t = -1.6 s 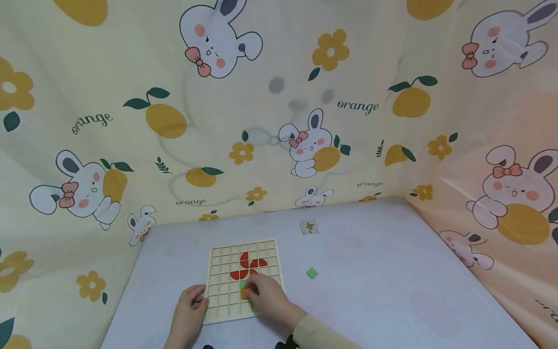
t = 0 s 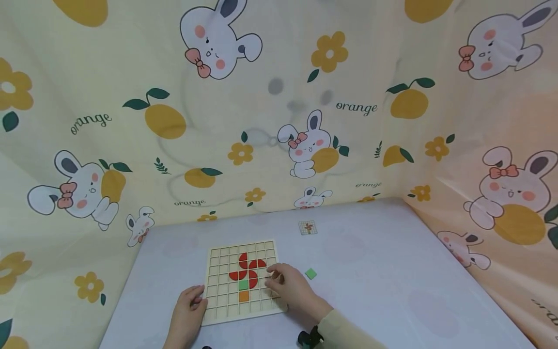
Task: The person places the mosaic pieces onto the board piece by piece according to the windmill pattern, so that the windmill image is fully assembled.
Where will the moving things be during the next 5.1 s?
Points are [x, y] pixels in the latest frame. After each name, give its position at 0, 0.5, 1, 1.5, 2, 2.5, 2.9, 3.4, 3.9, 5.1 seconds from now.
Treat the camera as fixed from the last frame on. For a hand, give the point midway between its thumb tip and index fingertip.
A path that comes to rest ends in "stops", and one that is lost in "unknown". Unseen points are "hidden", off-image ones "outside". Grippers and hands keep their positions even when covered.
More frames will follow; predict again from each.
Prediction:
green square mosaic tile: [310, 273] [311, 271] [312, 268] [311, 273] [311, 273] [311, 275] [311, 275] [309, 272] [276, 280] [243, 308]
right hand: [272, 277] [304, 265] [312, 268] [314, 271] [314, 272] [314, 275] [314, 276] [315, 270] [284, 278] [249, 307]

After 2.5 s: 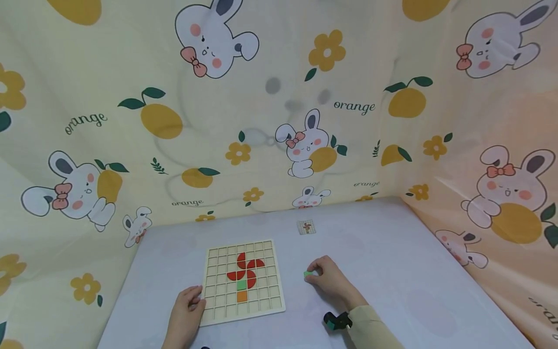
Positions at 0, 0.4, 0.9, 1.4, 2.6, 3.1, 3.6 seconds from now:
green square mosaic tile: [310, 274] [310, 275] [307, 271] [275, 280] [241, 308] [241, 308] hidden
right hand: [312, 275] [312, 275] [314, 269] [282, 277] [248, 307] [247, 310] unknown

